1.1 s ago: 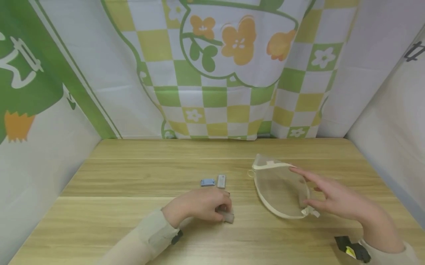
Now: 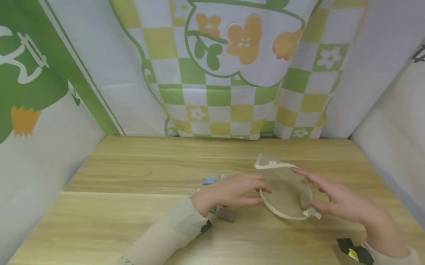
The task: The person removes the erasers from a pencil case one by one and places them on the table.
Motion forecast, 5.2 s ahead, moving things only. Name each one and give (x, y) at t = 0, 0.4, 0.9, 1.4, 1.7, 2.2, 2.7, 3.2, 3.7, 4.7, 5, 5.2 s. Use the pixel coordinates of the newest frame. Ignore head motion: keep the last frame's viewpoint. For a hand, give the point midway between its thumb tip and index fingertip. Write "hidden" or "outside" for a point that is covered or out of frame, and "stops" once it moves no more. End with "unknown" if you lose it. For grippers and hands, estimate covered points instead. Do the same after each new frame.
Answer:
pale whitish-gray eraser: (305, 201) (305, 201) (305, 201) (305, 201) hidden hidden hidden (296, 203) (293, 208) (283, 210) stops
left hand: (259, 195) (272, 198) (281, 199) (289, 200) (289, 198) (291, 200) (290, 202) (286, 201) (282, 204) (275, 210) stops

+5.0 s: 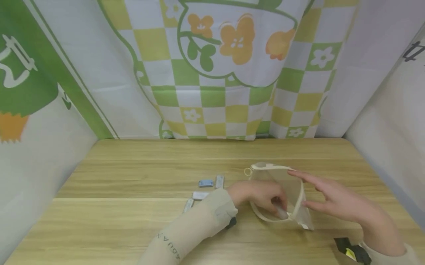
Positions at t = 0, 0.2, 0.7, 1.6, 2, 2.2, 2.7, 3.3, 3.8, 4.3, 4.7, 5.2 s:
pale whitish-gray eraser: (281, 211) (281, 211) (281, 210) (276, 205) (273, 205) (271, 205) (265, 208) (258, 211) (248, 211) (233, 209) (223, 212) (216, 217)
left hand: (273, 210) (274, 210) (273, 208) (269, 205) (265, 204) (263, 203) (258, 207) (251, 208) (241, 209) (229, 208) (220, 212) (212, 217)

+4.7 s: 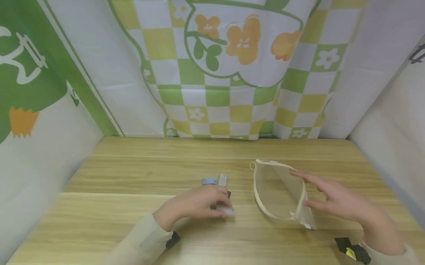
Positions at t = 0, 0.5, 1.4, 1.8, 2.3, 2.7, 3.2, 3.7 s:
translucent mesh pencil case: (282, 192) (282, 193) (283, 193) (283, 194) (285, 195) (287, 196) (290, 197) (291, 198)
pale whitish-gray eraser: (226, 210) (219, 214) (205, 220) (204, 222) (203, 222) stops
left hand: (223, 210) (215, 214) (202, 220) (200, 221) (199, 222) (198, 223) stops
right hand: (287, 185) (287, 185) (287, 185) (283, 187) (281, 188) (276, 193) (274, 200) (270, 205)

